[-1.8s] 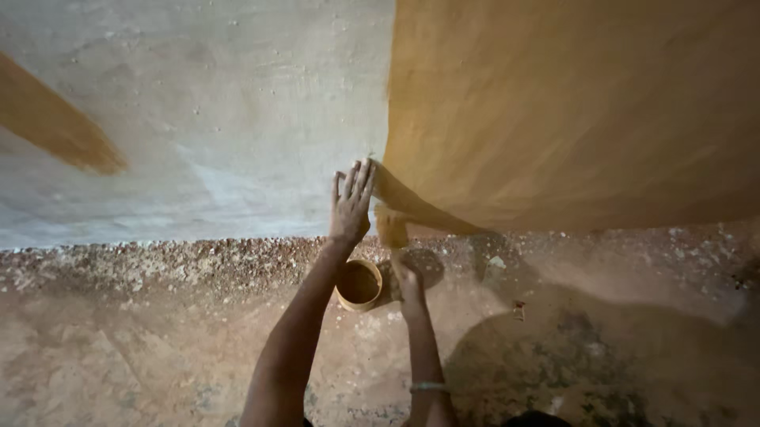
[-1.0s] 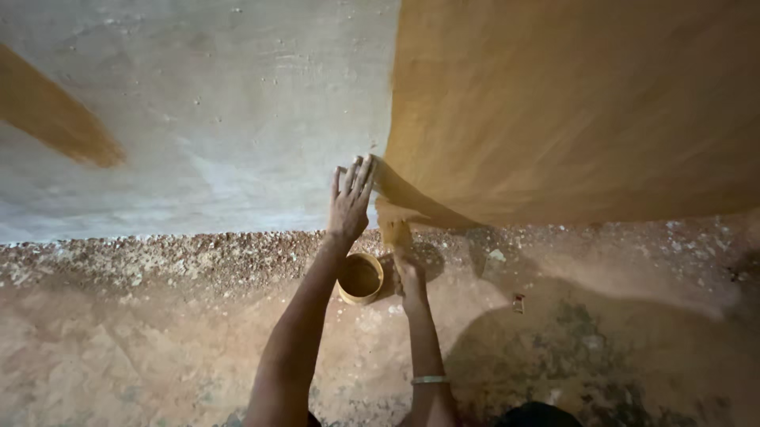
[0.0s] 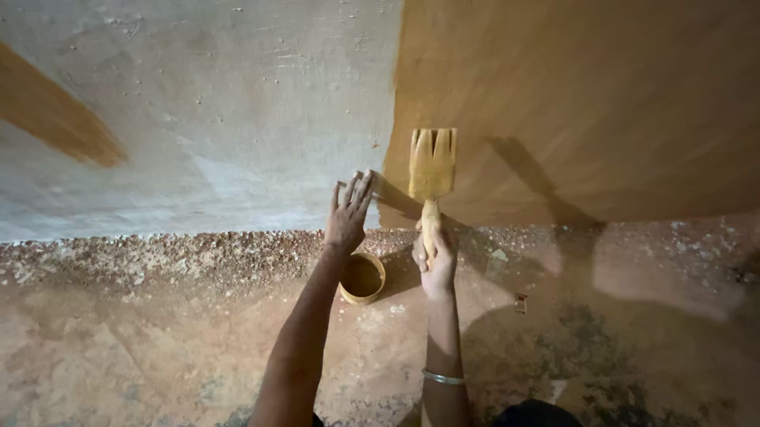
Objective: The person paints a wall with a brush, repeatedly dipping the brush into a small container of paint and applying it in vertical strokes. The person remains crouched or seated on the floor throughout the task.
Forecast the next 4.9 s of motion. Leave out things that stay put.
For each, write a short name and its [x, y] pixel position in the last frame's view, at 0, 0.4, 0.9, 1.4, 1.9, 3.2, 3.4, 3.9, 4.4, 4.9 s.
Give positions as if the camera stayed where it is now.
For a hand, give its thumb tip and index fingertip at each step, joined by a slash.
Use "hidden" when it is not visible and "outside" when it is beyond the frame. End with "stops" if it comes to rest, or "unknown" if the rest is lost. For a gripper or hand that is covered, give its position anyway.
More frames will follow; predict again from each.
wide paint brush with wooden handle: [431, 190] [397, 231] [402, 227] [434, 182] [412, 207] [407, 238] [420, 199] [403, 231] [445, 138] [401, 218]
left hand: [348, 218]/[372, 180] [348, 221]/[374, 184] [348, 218]/[375, 182] [347, 219]/[374, 182] [348, 220]/[376, 181] [368, 160]/[379, 116] [359, 164]/[380, 121] [358, 162]/[379, 119] [346, 171]/[379, 131] [349, 179]/[378, 138]
right hand: [435, 219]/[420, 224] [400, 242]/[398, 259] [404, 237]/[402, 256] [437, 215]/[421, 224] [417, 222]/[412, 239] [411, 240]/[404, 258] [426, 217]/[420, 238] [407, 242]/[398, 260] [451, 180]/[433, 191] [403, 230]/[402, 245]

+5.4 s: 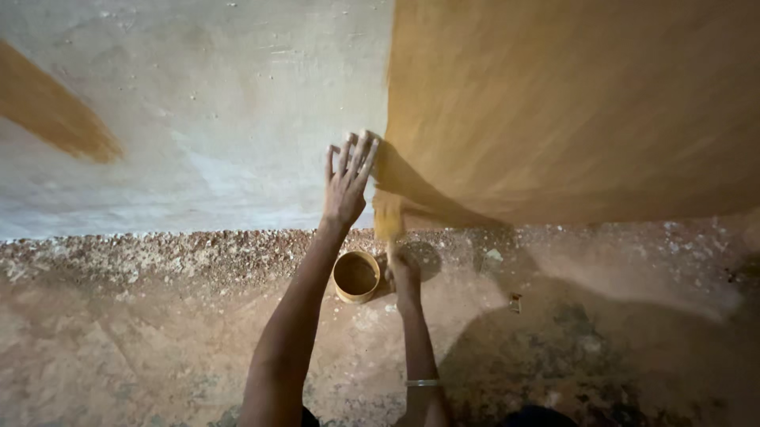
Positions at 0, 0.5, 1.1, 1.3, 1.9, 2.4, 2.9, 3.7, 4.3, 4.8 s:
wide paint brush with wooden handle: [389, 232] [409, 192] [419, 186] [395, 231] [403, 207] [422, 186] [399, 209] [429, 166] [401, 216] [393, 251]
left hand: [342, 180]/[374, 140] [344, 191]/[372, 154] [340, 191]/[371, 153] [337, 192]/[372, 153] [341, 193]/[371, 155] [336, 212]/[367, 174] [338, 219]/[364, 184] stops
right hand: [395, 240]/[387, 254] [414, 221]/[407, 233] [427, 225]/[418, 211] [399, 240]/[391, 247] [406, 224]/[402, 243] [427, 220]/[416, 216] [404, 228]/[400, 247] [436, 206]/[422, 218] [407, 229]/[403, 249] [397, 249]/[391, 259]

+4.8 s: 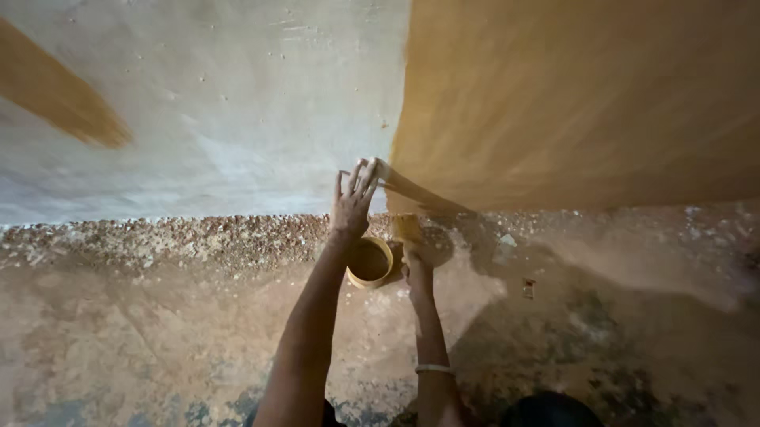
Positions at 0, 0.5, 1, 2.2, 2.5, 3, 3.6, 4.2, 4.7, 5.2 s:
wide paint brush with wooden handle: [407, 236] [415, 187] [434, 169] [408, 213] [431, 178] [426, 174] [402, 217] [371, 256] [371, 264] [375, 258]
left hand: [355, 207]/[378, 170] [353, 207]/[377, 172] [353, 209]/[376, 171] [350, 206]/[378, 170] [354, 215]/[375, 176] [350, 218]/[372, 179] [344, 241]/[344, 238] [347, 241]/[345, 244] [350, 247]/[349, 246] [343, 252]/[341, 252]
right hand: [411, 234]/[405, 244] [421, 210]/[411, 229] [439, 204]/[424, 211] [413, 227]/[410, 237] [433, 208]/[421, 217] [439, 211]/[422, 218] [413, 220]/[419, 225] [383, 255]/[394, 260] [370, 262]/[377, 259] [388, 253]/[399, 259]

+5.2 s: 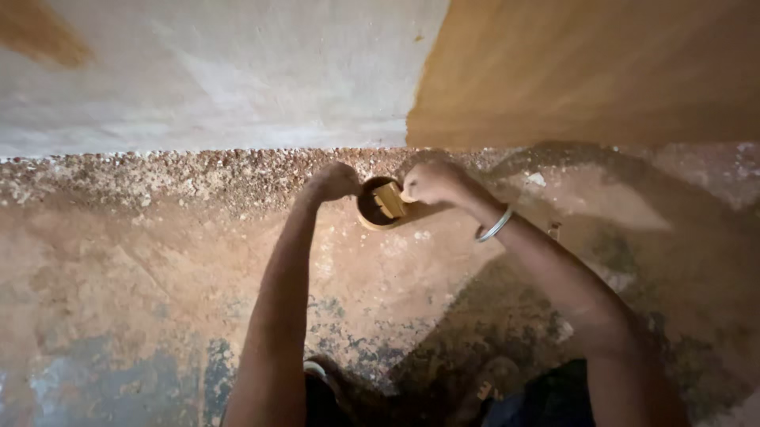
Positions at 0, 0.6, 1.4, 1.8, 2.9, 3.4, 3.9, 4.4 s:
wide paint brush with wooden handle: [395, 199] [423, 195] [403, 201] [433, 163] [420, 157] [451, 126] [417, 176] [447, 125]
small round paint container: [381, 203] [373, 201] [348, 198] stops
left hand: [359, 190]/[356, 190] [353, 192]/[348, 190] [326, 189]/[315, 190] [364, 175]/[359, 155] [380, 162]/[392, 143] [373, 154]/[388, 131] stops
right hand: [410, 194]/[422, 201] [450, 183]/[442, 186] [440, 210]/[423, 203] [437, 172]/[437, 183] [423, 160]/[421, 172] [459, 162]/[442, 164] [418, 186]/[412, 194] [455, 166]/[444, 157]

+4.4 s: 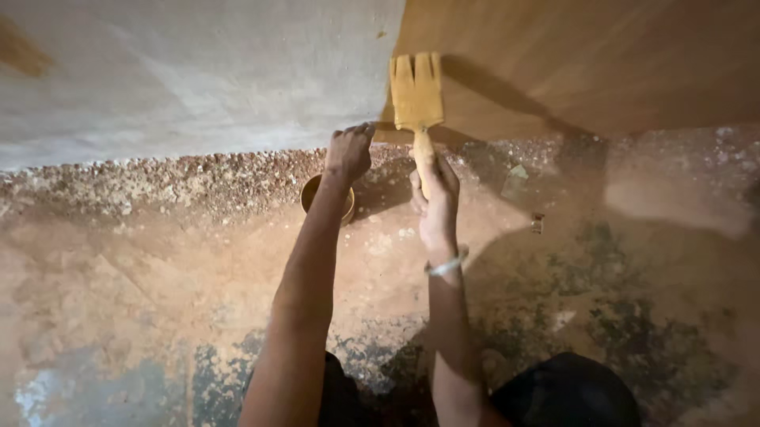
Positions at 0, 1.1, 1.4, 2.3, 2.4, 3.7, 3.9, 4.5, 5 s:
wide paint brush with wooden handle: [419, 120] [406, 163] [410, 142] [397, 176] [395, 175] [398, 178] [393, 173] [419, 161] [382, 182]
left hand: [354, 146]/[370, 126] [360, 145]/[369, 133] [362, 145]/[370, 134] [355, 146]/[371, 130] [358, 148]/[371, 131] [356, 150]/[367, 139] [357, 153]/[371, 134] [360, 155]/[375, 134] [371, 148]/[376, 133]
right hand: [429, 161]/[418, 152] [406, 184]/[399, 184] [416, 157]/[409, 158] [398, 184]/[398, 199] [396, 182]/[395, 195] [401, 200]/[403, 201] [399, 196]/[409, 186] [423, 182]/[433, 171] [387, 202]/[394, 192]

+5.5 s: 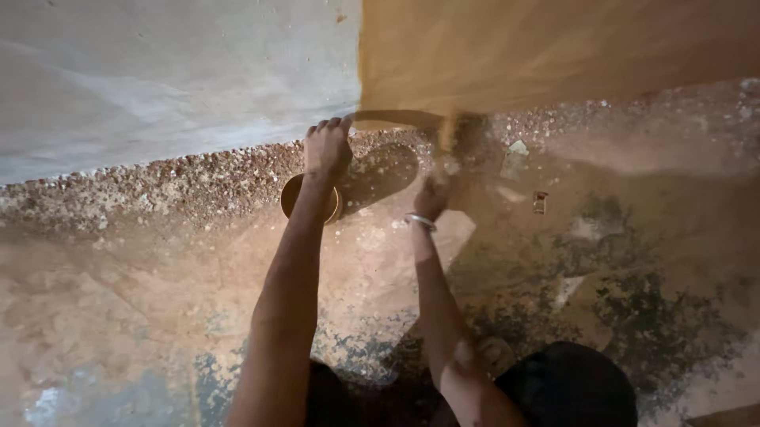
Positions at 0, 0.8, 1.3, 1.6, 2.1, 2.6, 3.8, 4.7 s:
wide paint brush with wooden handle: [445, 148] [377, 164] [437, 158] [350, 178] [363, 168] [405, 157] [454, 148] [358, 178]
right hand: [427, 174]/[438, 171] [377, 186]/[384, 172] [411, 179]/[430, 175] [358, 195]/[361, 172] [367, 200]/[378, 171] [388, 181]/[403, 172] [428, 171]/[445, 165] [367, 198]/[366, 175]

